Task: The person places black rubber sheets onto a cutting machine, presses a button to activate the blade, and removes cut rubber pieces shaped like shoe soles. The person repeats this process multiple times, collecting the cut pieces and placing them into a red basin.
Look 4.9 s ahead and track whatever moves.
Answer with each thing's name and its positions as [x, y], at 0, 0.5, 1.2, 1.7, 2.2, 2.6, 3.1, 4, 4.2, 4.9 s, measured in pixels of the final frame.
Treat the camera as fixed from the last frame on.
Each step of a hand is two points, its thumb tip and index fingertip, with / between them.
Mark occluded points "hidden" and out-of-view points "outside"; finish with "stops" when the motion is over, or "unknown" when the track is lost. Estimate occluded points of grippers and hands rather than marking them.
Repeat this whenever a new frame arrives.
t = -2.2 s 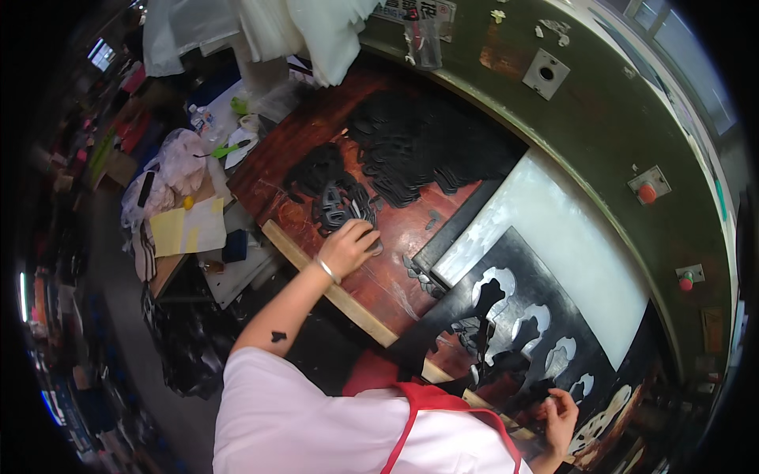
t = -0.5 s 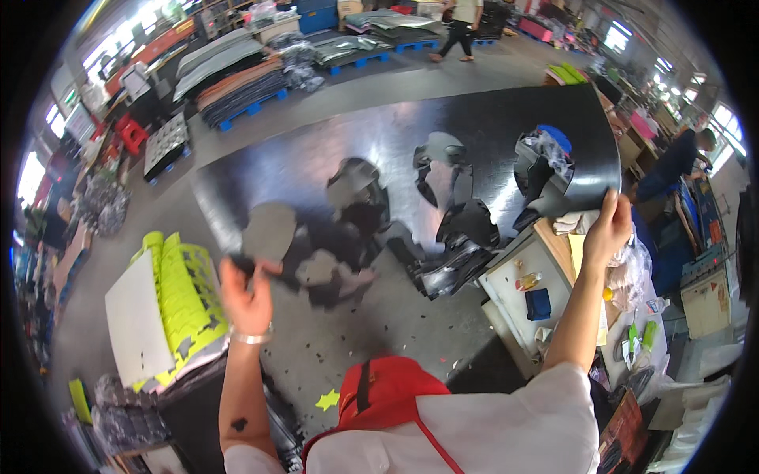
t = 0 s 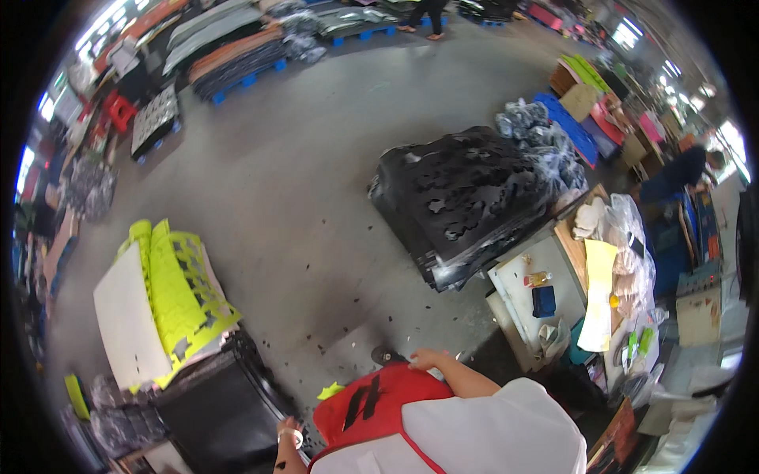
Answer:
black rubber sheet: [219, 415] [219, 415] [218, 430] [202, 454] outside outside outside outside outside outside
left hand: [291, 413]/[295, 413] [317, 434]/[318, 431] [289, 435]/[305, 432] [254, 436]/[253, 428] outside outside outside outside outside outside
right hand: [408, 365]/[413, 356] [385, 368]/[384, 359] [340, 389]/[343, 383] [243, 400]/[246, 406] outside/[203, 473] outside unknown

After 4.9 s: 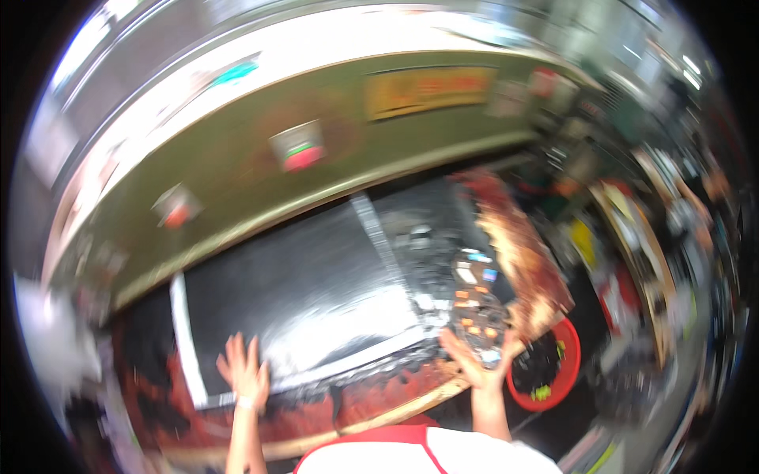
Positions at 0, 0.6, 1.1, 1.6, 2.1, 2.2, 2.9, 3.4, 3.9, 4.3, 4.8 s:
black rubber sheet: [294, 296] [294, 296] [294, 296] [294, 296] [294, 296] [294, 296] [294, 296] [300, 293] [309, 287] [314, 304] [312, 294]
cream sole-shaped cutting die: [478, 306] [325, 284] [263, 298] [251, 279] stops
white cutting board: [296, 303] [296, 303] [296, 303] [266, 281] [246, 264] [246, 264] [303, 282] [279, 307] [284, 302] [282, 317] [281, 313]
red-brown sliding press table: [332, 326] [332, 326] [332, 326] [299, 324] [243, 347] stops
left hand: [264, 366]/[252, 341] [233, 369]/[214, 355] [233, 365]/[213, 348] [209, 346]/[201, 334] [215, 328]/[215, 331] [217, 331]/[216, 335] [178, 342]/[176, 338] [191, 363]/[191, 368] [193, 362]/[197, 372] [203, 393]/[206, 402] [207, 382]/[195, 367]
right hand: [517, 330]/[463, 320] [318, 368]/[327, 319] [241, 359]/[233, 321] [340, 176]/[344, 180] [301, 282]/[299, 277] [289, 355]/[286, 346] [410, 242]/[428, 233] [417, 273]/[443, 267] [417, 273]/[443, 269] [431, 289]/[451, 283] [310, 338]/[316, 302]

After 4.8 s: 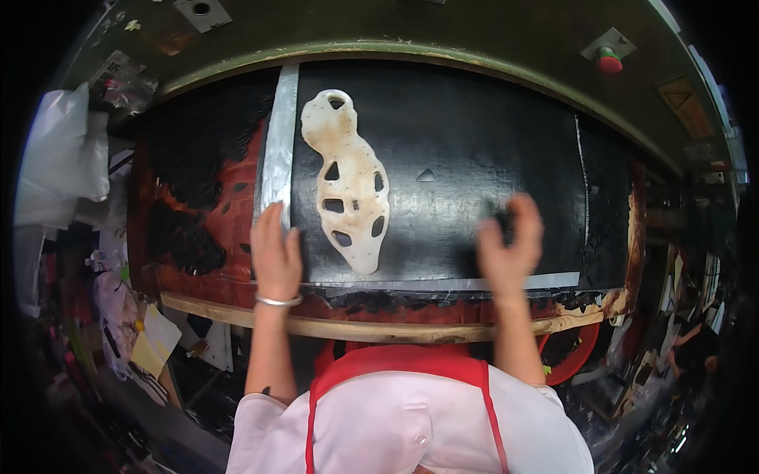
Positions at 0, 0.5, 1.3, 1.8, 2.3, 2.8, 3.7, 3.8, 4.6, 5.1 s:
cream sole-shaped cutting die: [347, 180] [386, 162] [427, 158] [420, 95] hidden hidden [489, 165] [495, 169] [472, 117] [472, 117]
white cutting board: [431, 181] [431, 181] [431, 181] [427, 144] [431, 113] [431, 110] [417, 172] [417, 172] [435, 144] [420, 148]
red-brown sliding press table: [397, 207] [397, 207] [397, 207] [397, 164] [409, 140] [406, 141] [393, 196] [393, 196] [411, 172] [409, 173]
left hand: [287, 232]/[276, 206] [318, 236]/[309, 208] [360, 277]/[364, 274] [333, 217]/[334, 211] [337, 142]/[338, 138] [334, 155]/[334, 156] [345, 264]/[341, 228] [346, 266]/[342, 230] [322, 174]/[325, 150] [349, 161]/[349, 157]
right hand: [484, 231]/[518, 198] [393, 230]/[422, 156] [418, 235]/[449, 183] [484, 166]/[493, 162] [609, 99]/[609, 106] [494, 184]/[493, 183] [486, 233]/[515, 177] [489, 238]/[525, 182] [532, 124]/[547, 117] [581, 109]/[579, 110]

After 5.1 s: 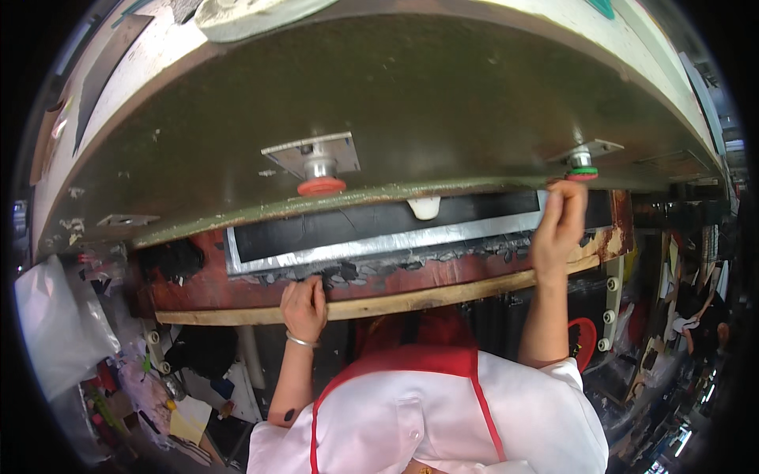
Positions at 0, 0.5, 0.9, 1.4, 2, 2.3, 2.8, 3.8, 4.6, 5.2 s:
black rubber sheet: [385, 222] [385, 222] [385, 222] [385, 222] [385, 222] [385, 222] [385, 222] [385, 222] [385, 222] [395, 270]
cream sole-shaped cutting die: [425, 207] [425, 207] [425, 207] [433, 299] [502, 306] [486, 233] [485, 201] [490, 225] [500, 305] [585, 316]
white cutting board: [385, 241] [395, 233] [402, 267] [402, 267] [402, 267] [399, 263] [385, 243] [409, 260] stops
red-brown sliding press table: [379, 263] [388, 256] [387, 288] [387, 288] [387, 288] [385, 278] [378, 264] [386, 251] stops
left hand: [319, 282]/[318, 278] [337, 317]/[331, 325] [466, 329]/[462, 300] [369, 359]/[361, 334] [361, 354]/[358, 327] [356, 303]/[355, 276] [328, 286]/[325, 272] [335, 332]/[334, 328] [321, 372]/[308, 376] [406, 395]/[406, 380]
right hand: [551, 195]/[548, 196] [456, 309]/[456, 308] [486, 277]/[497, 254] [414, 352]/[451, 314] [480, 359]/[524, 314] [467, 278]/[507, 236] [528, 171]/[551, 184] [492, 280]/[507, 263] [489, 351]/[522, 302] [554, 341]/[586, 327]

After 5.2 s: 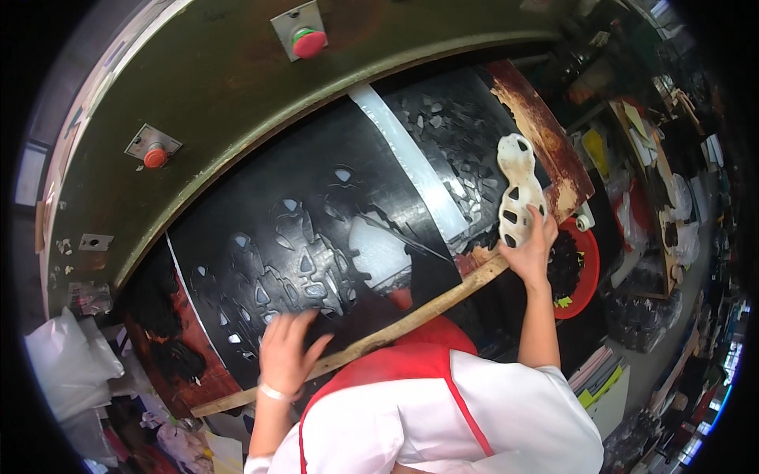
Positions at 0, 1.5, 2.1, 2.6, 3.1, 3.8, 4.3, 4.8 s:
bunch of black rubber sole cutouts: hidden [97, 175] [336, 286] [316, 268] [256, 245] [324, 268] [132, 200] [261, 310]
left hand: [325, 340]/[311, 319] [74, 187]/[81, 160] [330, 282]/[335, 279] [297, 253]/[311, 249] [234, 220]/[256, 225] [324, 260]/[338, 266] [79, 199]/[96, 181] [301, 346]/[301, 341]
right hand: [508, 242]/[533, 206] [369, 299]/[382, 301] [379, 304]/[386, 314] [324, 280]/[340, 286] [338, 291]/[348, 300] [322, 280]/[338, 292] [350, 287]/[360, 297] [324, 297]/[334, 334]

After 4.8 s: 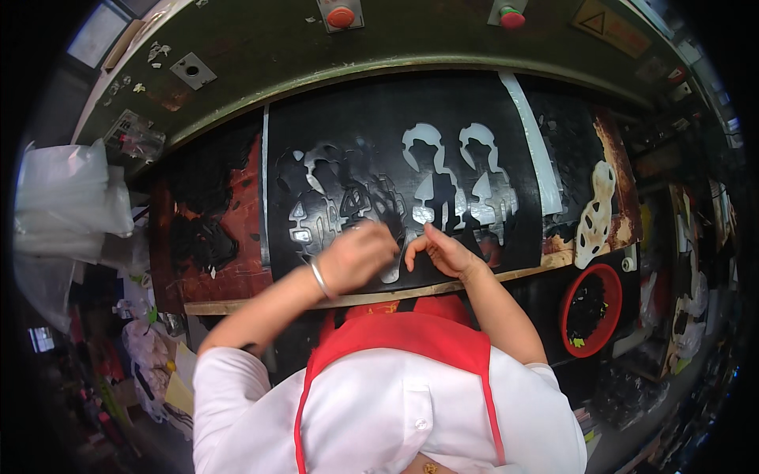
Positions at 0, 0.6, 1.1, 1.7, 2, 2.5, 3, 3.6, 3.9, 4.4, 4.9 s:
bunch of black rubber sole cutouts: [365, 204] [350, 201] [298, 119] [292, 205] [301, 210] [309, 202] [315, 204] [131, 194] [120, 224] [191, 242] [203, 236]
left hand: [388, 257]/[394, 251] [343, 189]/[354, 187] [234, 76]/[250, 82] [340, 259]/[343, 245] [320, 239]/[324, 230] [322, 219]/[341, 215] [325, 203]/[341, 204] [80, 179]/[94, 165] [88, 206]/[94, 203] [246, 241]/[230, 227] [291, 253]/[274, 241]
right hand: [426, 221]/[413, 266] [398, 253]/[422, 246] [414, 224]/[418, 239] [374, 278]/[379, 280] [377, 274]/[383, 279] [323, 241]/[357, 234] [367, 221]/[373, 235] [388, 258]/[405, 264] [426, 247]/[438, 253] [495, 230]/[500, 239] [555, 219]/[564, 219]

